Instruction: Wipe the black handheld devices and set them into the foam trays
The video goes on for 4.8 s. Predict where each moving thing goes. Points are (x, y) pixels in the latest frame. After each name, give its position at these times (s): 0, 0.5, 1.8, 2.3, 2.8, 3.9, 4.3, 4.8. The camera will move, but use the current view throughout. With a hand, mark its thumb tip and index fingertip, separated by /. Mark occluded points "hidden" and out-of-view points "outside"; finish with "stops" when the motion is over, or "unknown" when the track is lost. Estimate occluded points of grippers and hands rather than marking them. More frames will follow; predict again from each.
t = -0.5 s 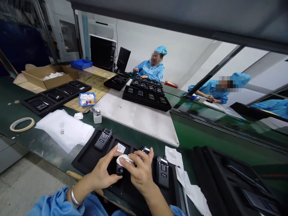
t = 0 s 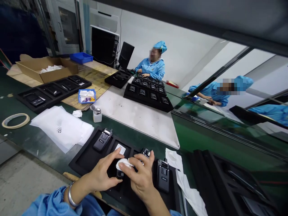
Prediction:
black handheld device: (120, 172) (120, 170) (119, 172) (118, 171) (122, 145) (122, 149) stops
black handheld device: (145, 154) (145, 154) (145, 154) (145, 154) (145, 154) (151, 188) (150, 187) (147, 186)
white wiping cloth: (123, 164) (127, 166) (123, 163) (129, 159) (161, 180) (159, 184) (153, 177) (152, 178)
left hand: (119, 176)/(119, 149) (120, 176)/(119, 148) (119, 177)/(117, 149) (118, 178)/(116, 150) (127, 147)/(121, 127) (147, 192)/(149, 162) (147, 192)/(150, 162) (144, 190)/(147, 159)
right hand: (131, 162)/(122, 163) (133, 162)/(123, 161) (131, 162)/(120, 163) (135, 162)/(125, 161) (166, 187)/(159, 177) (169, 186)/(158, 184) (165, 182)/(152, 180) (162, 178)/(151, 176)

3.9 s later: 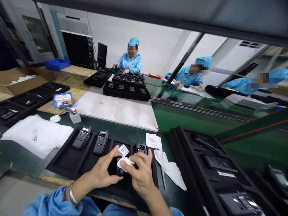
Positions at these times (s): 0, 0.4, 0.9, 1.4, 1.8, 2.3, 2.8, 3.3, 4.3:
black handheld device: (120, 169) (117, 167) (117, 167) (118, 170) (119, 165) (123, 147) stops
black handheld device: (141, 151) (141, 151) (141, 151) (141, 151) (141, 151) (141, 151) (143, 162) (148, 174) (148, 176)
white wiping cloth: (124, 163) (120, 159) (120, 160) (121, 162) (141, 156) (153, 174) (155, 175) (180, 186) (154, 166)
left hand: (119, 175)/(116, 146) (118, 174)/(115, 146) (117, 173)/(115, 144) (118, 173)/(116, 145) (118, 172)/(116, 145) (127, 142)/(120, 125) (150, 152)/(144, 134) (145, 182)/(150, 156) (144, 183)/(150, 155)
right hand: (133, 163)/(122, 163) (130, 160)/(119, 161) (129, 158)/(119, 158) (130, 158)/(118, 157) (147, 159)/(138, 154) (158, 181)/(152, 171) (159, 181)/(154, 172) (183, 193)/(178, 183) (165, 173)/(153, 171)

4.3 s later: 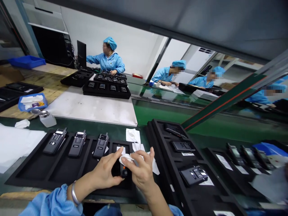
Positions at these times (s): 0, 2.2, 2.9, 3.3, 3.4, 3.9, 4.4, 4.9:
black handheld device: (124, 170) (123, 149) stops
white wiping cloth: (126, 160) hidden (58, 135) (66, 135) (63, 131) (65, 135) (77, 137) (83, 136)
left hand: (119, 177)/(122, 150) (51, 170)/(55, 154) (57, 172)/(60, 154) (52, 169)/(60, 156) (54, 168)/(60, 155) (54, 166)/(59, 154) (69, 175)/(79, 156) (68, 173)/(80, 155)

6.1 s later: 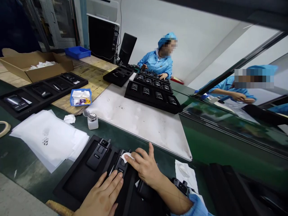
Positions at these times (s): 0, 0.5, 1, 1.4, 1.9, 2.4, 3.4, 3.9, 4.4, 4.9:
white wiping cloth: (126, 157) (120, 154) (145, 168) (149, 164) (167, 172) (153, 170) (159, 170) (212, 211) (192, 191) (182, 182)
left hand: (107, 197)/(123, 181) (107, 196)/(123, 180) (109, 196)/(124, 182) outside/(152, 202) outside/(154, 203) outside/(154, 205) (134, 215)/(155, 204) outside outside outside
right hand: (133, 162)/(126, 156) (127, 160)/(121, 152) (154, 178)/(146, 165) (157, 174)/(149, 162) (174, 182)/(164, 169) (162, 175)/(152, 169) (166, 181)/(158, 168) outside/(206, 202) (202, 205)/(191, 189) (192, 191)/(180, 179)

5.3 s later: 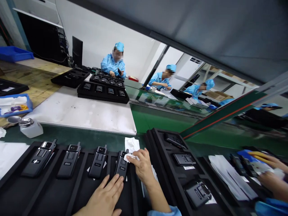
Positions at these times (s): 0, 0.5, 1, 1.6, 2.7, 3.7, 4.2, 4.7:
white wiping cloth: (129, 157) (124, 155) (121, 153) (128, 155) (131, 189) (119, 195) (120, 170) (121, 174)
left hand: (112, 208)/(124, 185) (110, 206)/(124, 185) (110, 206)/(123, 186) (110, 204)/(122, 186) (114, 195)/(121, 180) (113, 213)/(123, 195) (117, 203)/(124, 185) (117, 203)/(123, 187)
right hand: (135, 158)/(126, 158) (130, 155)/(123, 157) (128, 157)/(121, 152) (136, 160)/(128, 153) (135, 193)/(133, 185) (126, 201)/(121, 192) (127, 173)/(121, 168) (127, 173)/(121, 170)

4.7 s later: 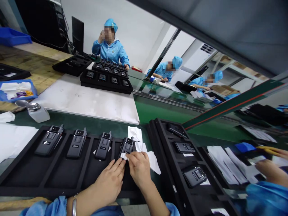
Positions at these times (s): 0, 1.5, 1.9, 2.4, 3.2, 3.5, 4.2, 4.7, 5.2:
white wiping cloth: (124, 156) (120, 154) (107, 150) (96, 149) (99, 153) (72, 144) (68, 147) (74, 146) (68, 153)
left hand: (121, 179)/(126, 167) (115, 174)/(129, 168) (97, 177)/(104, 164) (101, 178)/(103, 164) (90, 178)/(96, 165) (73, 173)/(76, 158) (72, 175)/(78, 161) (71, 175)/(77, 160) (70, 177)/(76, 161)
right hand: (130, 155)/(124, 153) (126, 157)/(122, 154) (114, 151)/(109, 150) (105, 149)/(100, 149) (103, 152)/(98, 152) (79, 145)/(74, 146) (76, 148)/(71, 149) (77, 147)/(72, 149) (77, 151)/(71, 153)

